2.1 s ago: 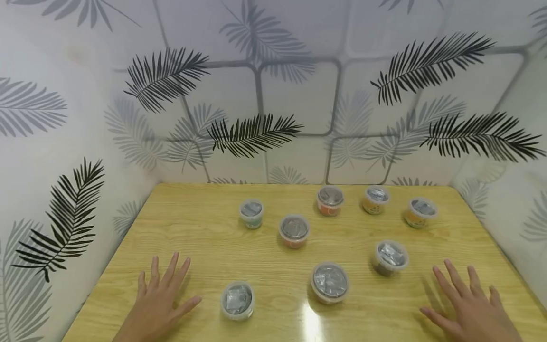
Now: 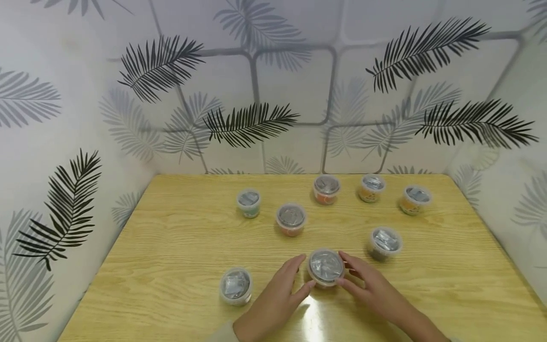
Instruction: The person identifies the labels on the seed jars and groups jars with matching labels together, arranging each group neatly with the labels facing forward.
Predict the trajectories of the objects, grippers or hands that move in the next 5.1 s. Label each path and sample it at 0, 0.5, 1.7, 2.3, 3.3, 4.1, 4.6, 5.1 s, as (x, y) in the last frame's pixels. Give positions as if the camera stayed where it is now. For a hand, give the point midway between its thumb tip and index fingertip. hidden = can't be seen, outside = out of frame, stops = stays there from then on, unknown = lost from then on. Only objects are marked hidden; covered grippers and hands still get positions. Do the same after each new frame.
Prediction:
clear seed jar with red label: (326, 269) (326, 268) (323, 236) (314, 231) (316, 242) (312, 247) stops
left hand: (309, 261) (313, 258) (308, 230) (304, 223) (299, 224) (303, 227) stops
right hand: (335, 258) (333, 256) (334, 226) (324, 223) (328, 222) (324, 227) stops

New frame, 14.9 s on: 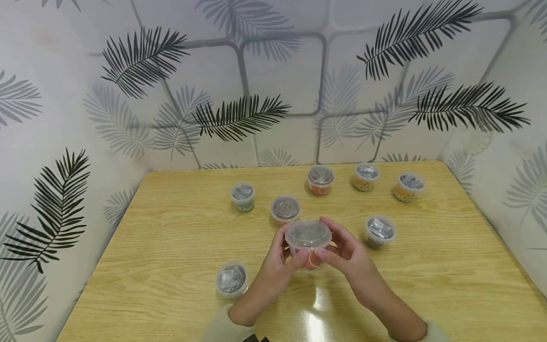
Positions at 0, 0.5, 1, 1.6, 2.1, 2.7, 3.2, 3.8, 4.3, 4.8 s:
clear seed jar with red label: (309, 243) (311, 239) (309, 241) (309, 241) (310, 241) (310, 245) (303, 246) (299, 247) (295, 247) (270, 234)
left hand: (302, 229) (297, 226) (299, 228) (299, 228) (299, 229) (297, 226) (308, 232) (308, 232) (304, 232) (280, 222)
right hand: (318, 229) (326, 225) (323, 228) (321, 230) (318, 233) (315, 238) (307, 238) (304, 239) (299, 239) (318, 235)

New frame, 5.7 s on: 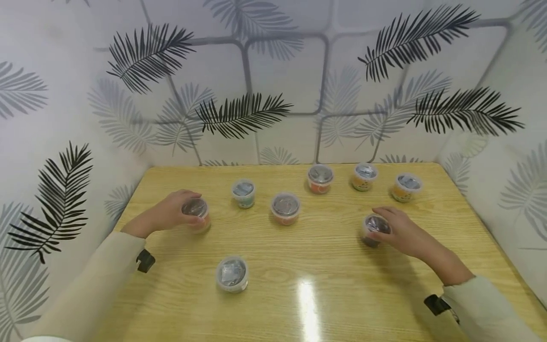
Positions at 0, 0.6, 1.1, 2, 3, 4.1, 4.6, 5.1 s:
clear seed jar with red label: (197, 214) (170, 210) stops
clear seed jar with yellow and black label: (376, 230) (376, 229) (376, 229) (367, 229) (310, 247) (300, 254) stops
left hand: (209, 204) (183, 202) (182, 200) (189, 186) (289, 249) (289, 254) stops
right hand: (364, 217) (364, 219) (365, 219) (357, 217) (320, 234) (315, 242) stops

